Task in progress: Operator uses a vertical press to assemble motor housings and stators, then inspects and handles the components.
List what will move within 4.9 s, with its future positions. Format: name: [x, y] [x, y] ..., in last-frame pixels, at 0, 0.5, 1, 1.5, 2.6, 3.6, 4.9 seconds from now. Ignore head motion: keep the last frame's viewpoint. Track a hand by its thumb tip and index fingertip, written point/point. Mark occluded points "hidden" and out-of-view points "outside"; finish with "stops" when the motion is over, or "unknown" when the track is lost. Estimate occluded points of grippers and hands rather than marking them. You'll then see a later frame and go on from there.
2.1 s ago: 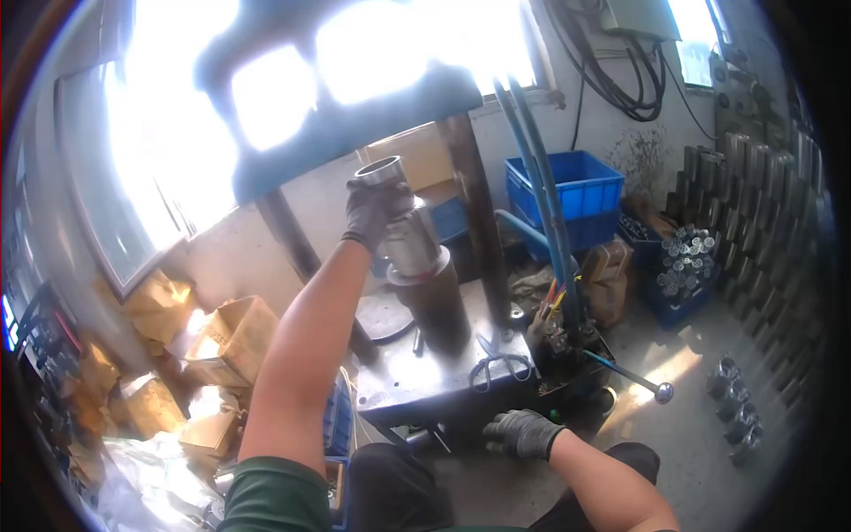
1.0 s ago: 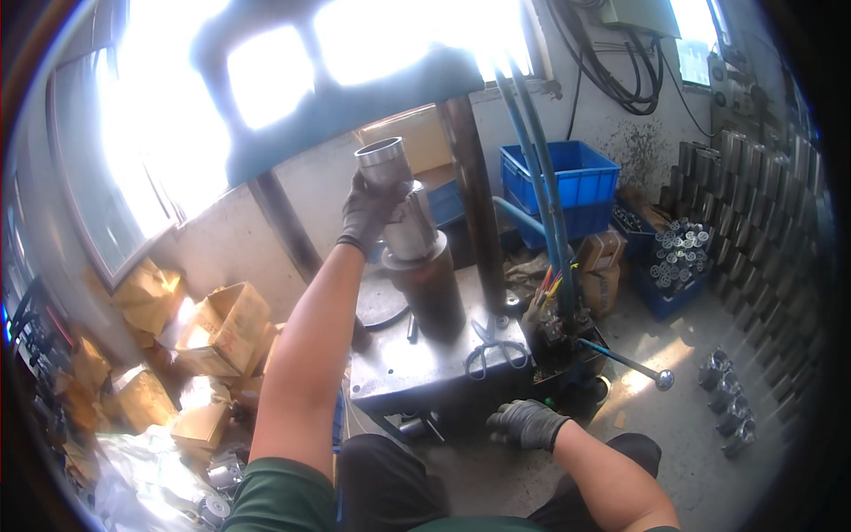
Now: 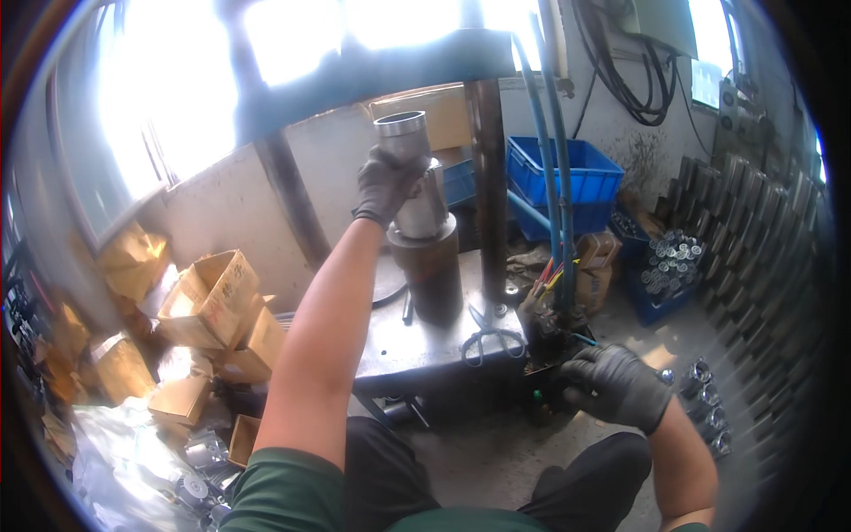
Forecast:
blue press lever with ball knob: [594, 344] [613, 354] [614, 363] [610, 384] [611, 375] [608, 365] [612, 375]
left hand: [427, 160]/[395, 155] [429, 156]/[396, 156] [424, 159]/[396, 157] [433, 157]/[396, 156] [434, 154]/[399, 158] [429, 200]/[380, 185] [429, 218]/[391, 199]
right hand: [569, 396]/[568, 374] [621, 388]/[625, 366] [621, 406]/[626, 396] [615, 447]/[626, 446] [630, 432]/[627, 423] [637, 401]/[631, 391] [628, 435]/[622, 419]

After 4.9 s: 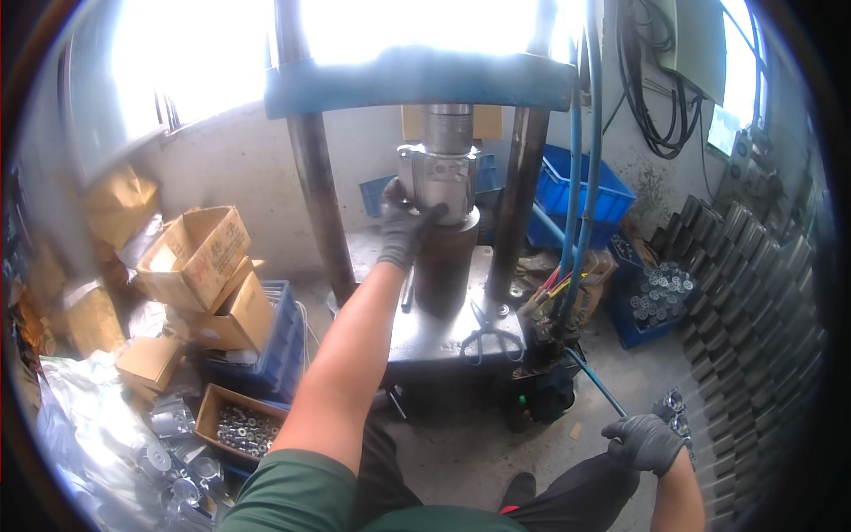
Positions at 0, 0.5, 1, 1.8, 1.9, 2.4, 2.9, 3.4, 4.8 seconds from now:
blue press lever with ball knob: [602, 388] [606, 324] [601, 396] [600, 386] [601, 383] [600, 373] [606, 349] [600, 383] [602, 384]
right hand: [611, 446]/[605, 431] [648, 248]/[652, 236] [604, 457]/[601, 449] [614, 439]/[609, 426] [614, 436]/[610, 426] [625, 397]/[626, 390] [637, 326]/[641, 316] [617, 433]/[611, 425] [617, 439]/[612, 430]

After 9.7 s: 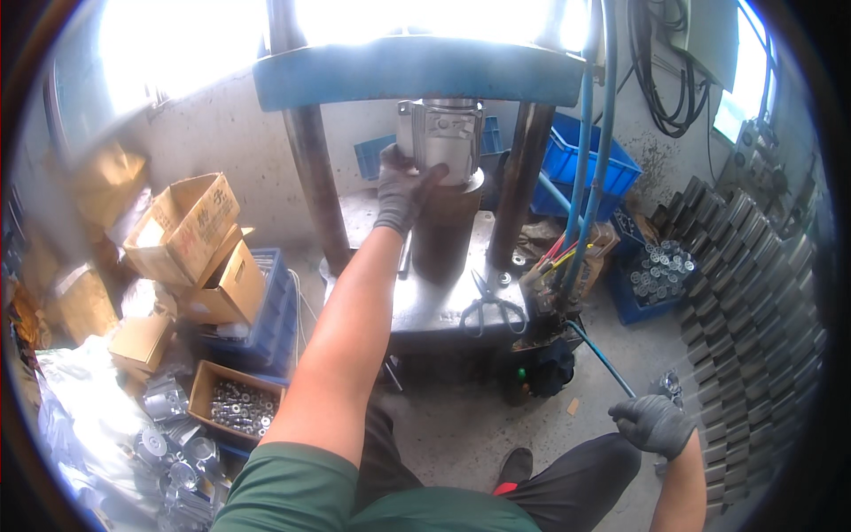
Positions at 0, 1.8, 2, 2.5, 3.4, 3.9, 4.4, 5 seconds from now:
steel tube sleeve: [451, 104] [451, 104] [451, 104] [451, 104] [443, 98] [453, 107] [421, 237] [401, 270]
finned aluminium motor housing with stator: [444, 142] [432, 140] [432, 140] [432, 140] [436, 146] [444, 154] [432, 274] [415, 307]
blue press lever with ball knob: [609, 364] [621, 279] [622, 285] [621, 284] [621, 282] [619, 319] [628, 350] [628, 350]
left hand: [443, 167]/[406, 146] [472, 293]/[480, 266] [494, 347]/[510, 322] [491, 284]/[490, 264] [469, 101]/[429, 111] [465, 122]/[428, 113] [449, 250]/[417, 247] [425, 291]/[403, 281]
right hand: [623, 422]/[616, 412] [638, 204]/[642, 209] [642, 212]/[644, 214] [640, 218]/[642, 219] [634, 224]/[636, 227] [643, 281]/[648, 270] [448, 280]/[436, 245] [433, 269]/[406, 269]

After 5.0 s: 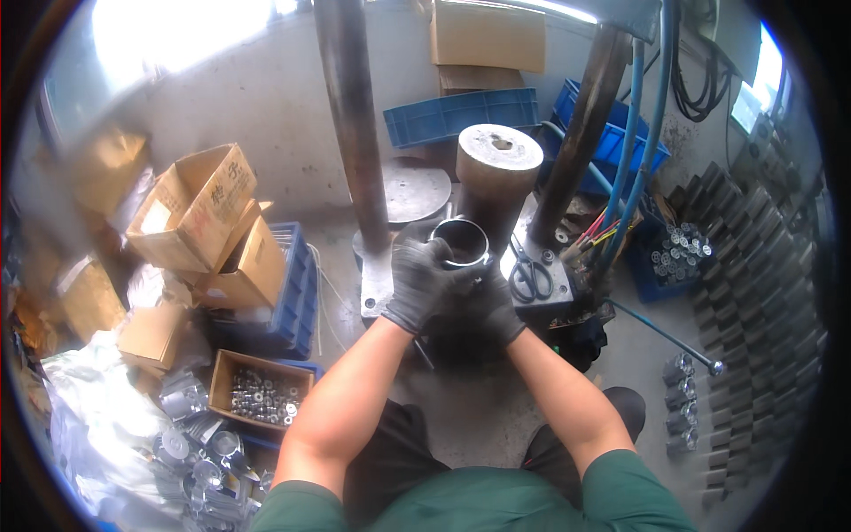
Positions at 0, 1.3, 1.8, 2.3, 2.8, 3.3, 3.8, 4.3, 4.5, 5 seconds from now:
steel tube sleeve: [457, 246] [464, 250] [491, 319] [483, 316] [475, 295] hidden hidden hidden hidden [456, 290]
finned aluminium motor housing with stator: [461, 283] [482, 297] [514, 358] [515, 350] [520, 318] [526, 324] [501, 320] [500, 331] [506, 337] [492, 335]
left hand: [480, 268]/[455, 257] [469, 247]/[448, 266] [513, 326]/[499, 302] [497, 298]/[489, 293] [487, 271]/[488, 286] [482, 276]/[486, 294] [470, 265]/[469, 284] [467, 275]/[468, 288] [471, 280]/[472, 301] [468, 249]/[465, 281]
right hand: [482, 244]/[455, 243] [508, 308]/[493, 284] [558, 361]/[541, 338] [558, 356]/[549, 332] [527, 343]/[553, 312] [525, 358]/[561, 318] [498, 357]/[512, 331] [495, 370]/[510, 337] [496, 381]/[530, 340] [526, 342]/[514, 318]

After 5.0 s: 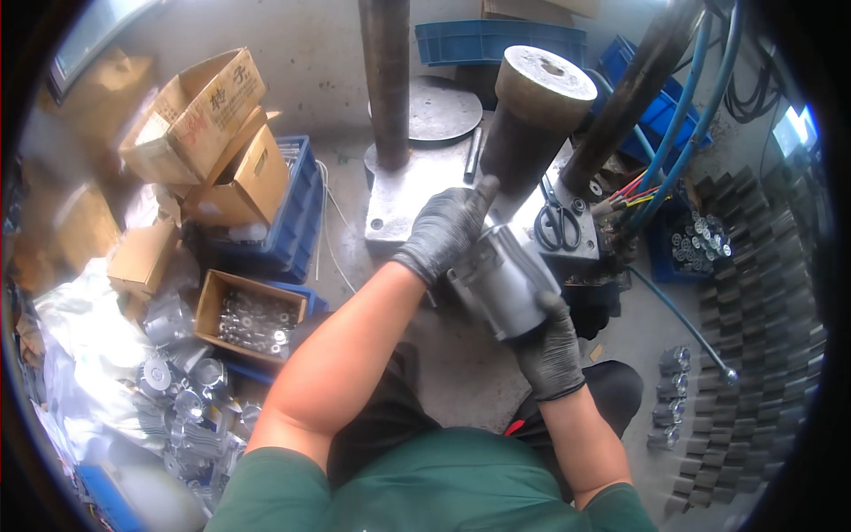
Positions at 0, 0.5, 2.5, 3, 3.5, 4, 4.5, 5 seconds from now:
steel tube sleeve: [473, 223] hidden [444, 181] stops
finned aluminium motor housing with stator: [505, 281] [508, 278] [587, 377] [587, 440] [587, 414] [603, 382] [659, 439] [582, 475]
left hand: [493, 179]/[483, 216] [493, 192]/[483, 214] [523, 312]/[533, 227] [549, 461]/[645, 353] [568, 451]/[619, 302] [585, 405]/[617, 290] [643, 442]/[693, 344] [499, 217]/[493, 186]
right hand: [548, 296]/[532, 266] [542, 291]/[528, 268] [645, 398]/[584, 334] [635, 404]/[590, 348] [584, 377]/[552, 354] [657, 405]/[617, 374] [680, 469]/[667, 448] [589, 476]/[584, 470]

